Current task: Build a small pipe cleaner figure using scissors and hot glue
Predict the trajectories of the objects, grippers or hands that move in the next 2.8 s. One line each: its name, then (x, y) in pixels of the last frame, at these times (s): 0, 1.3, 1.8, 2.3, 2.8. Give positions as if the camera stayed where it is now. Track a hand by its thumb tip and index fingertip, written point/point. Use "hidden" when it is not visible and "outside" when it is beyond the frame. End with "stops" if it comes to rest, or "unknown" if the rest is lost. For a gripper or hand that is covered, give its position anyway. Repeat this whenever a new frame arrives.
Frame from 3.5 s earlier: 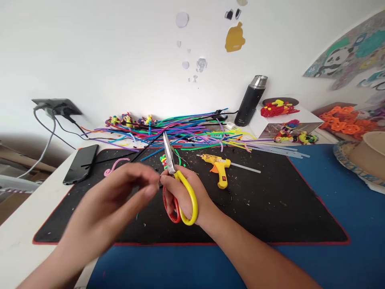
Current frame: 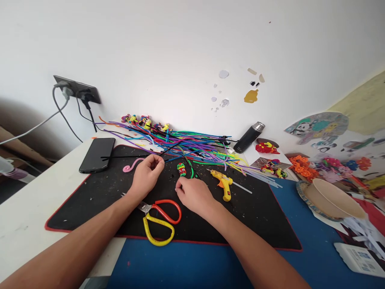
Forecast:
pink lighter: (193, 191) (193, 191) (193, 191) (191, 190) (157, 210)
left hand: (165, 161)/(163, 165) (161, 159)/(159, 163) (163, 160)/(161, 164) (168, 164)/(165, 167) (170, 167)/(167, 170)
right hand: (180, 189)/(179, 191) (169, 164)/(169, 166) (184, 170)/(185, 175) (190, 191)/(192, 191) (180, 183)/(183, 189)

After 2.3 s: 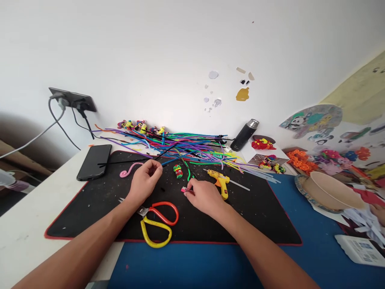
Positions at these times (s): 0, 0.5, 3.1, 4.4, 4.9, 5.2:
pink lighter: (188, 191) (154, 213) hidden (196, 183) (194, 186) (192, 181)
short black pipe cleaner piece: (164, 165) (166, 167) hidden (175, 175) stops
left hand: (163, 167)/(161, 170) (165, 169)/(163, 172) (165, 167)/(162, 170) (176, 173)/(171, 178) stops
right hand: (187, 193)/(189, 192) (176, 185)/(179, 191) unknown

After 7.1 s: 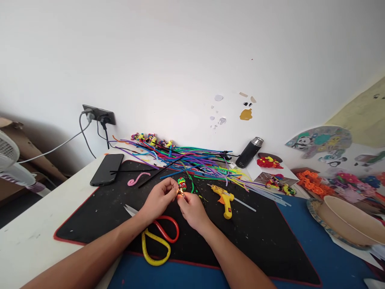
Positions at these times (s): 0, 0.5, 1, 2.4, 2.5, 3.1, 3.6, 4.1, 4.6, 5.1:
pink lighter: (183, 197) (183, 198) (185, 196) (186, 196) (187, 195) (189, 194) (191, 193) (194, 192) (191, 194) (193, 192)
left hand: (182, 186)/(177, 192) (183, 187)/(178, 192) (183, 187)/(177, 192) (181, 187)/(177, 191) (179, 187)/(176, 191) (178, 193)/(179, 196) (180, 197)/(181, 201) (184, 188)/(178, 197) stops
right hand: (175, 195)/(182, 205) (175, 195)/(183, 206) (177, 193)/(183, 203) (178, 191)/(187, 202) (185, 188)/(188, 201) (189, 187)/(187, 198) (186, 190)/(188, 198) (188, 190)/(189, 197) (183, 194)/(189, 199) (187, 190)/(188, 196)

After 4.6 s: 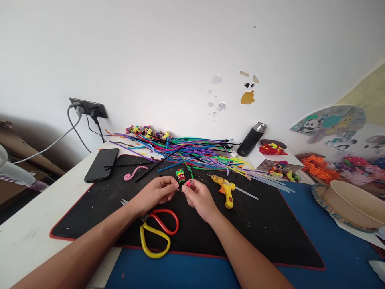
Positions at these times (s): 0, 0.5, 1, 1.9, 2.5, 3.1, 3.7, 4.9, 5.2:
right hand: (181, 186)/(188, 191) (185, 182)/(186, 188) (180, 185)/(183, 196) (176, 189)/(184, 199) (177, 188)/(184, 198) (188, 179)/(190, 192) (184, 183)/(187, 188) stops

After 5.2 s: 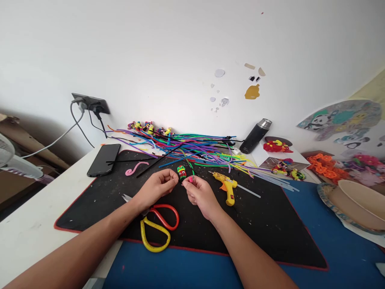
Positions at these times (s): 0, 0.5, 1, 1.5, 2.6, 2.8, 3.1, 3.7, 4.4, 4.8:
short black pipe cleaner piece: (179, 180) (180, 182) (178, 191) stops
short black pipe cleaner piece: hidden hidden hidden hidden hidden (167, 186) (167, 185) (176, 183) (178, 187) (179, 186)
left hand: (183, 179)/(177, 183) (183, 181)/(177, 184) (174, 191)/(175, 193) (176, 189)/(176, 190) (177, 183)/(176, 182) (165, 173)/(162, 175) (166, 186)/(163, 185) (174, 182)/(171, 185) (179, 190)/(176, 188) (178, 187)/(176, 188)

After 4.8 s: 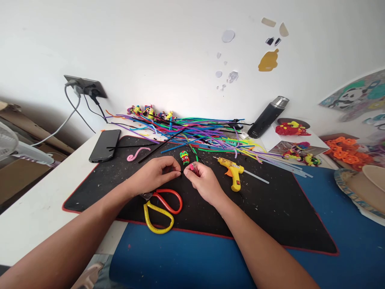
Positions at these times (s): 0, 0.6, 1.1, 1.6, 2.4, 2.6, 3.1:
pink lighter: (194, 169) (189, 174) (187, 176) (186, 176) hidden hidden hidden
short black pipe cleaner piece: (182, 172) (177, 165) (176, 163) (180, 168) stops
left hand: (180, 173)/(179, 174) (177, 164)/(173, 167) (177, 162)/(173, 165) (183, 165)/(178, 169) (181, 163)/(177, 167) (179, 162)/(175, 165) (178, 166)/(179, 169)
right hand: (184, 170)/(186, 175) (186, 164)/(188, 179) (179, 172)/(191, 184) (179, 174)/(187, 184) (182, 167)/(191, 179) (187, 165)/(191, 179) (189, 161)/(187, 173)

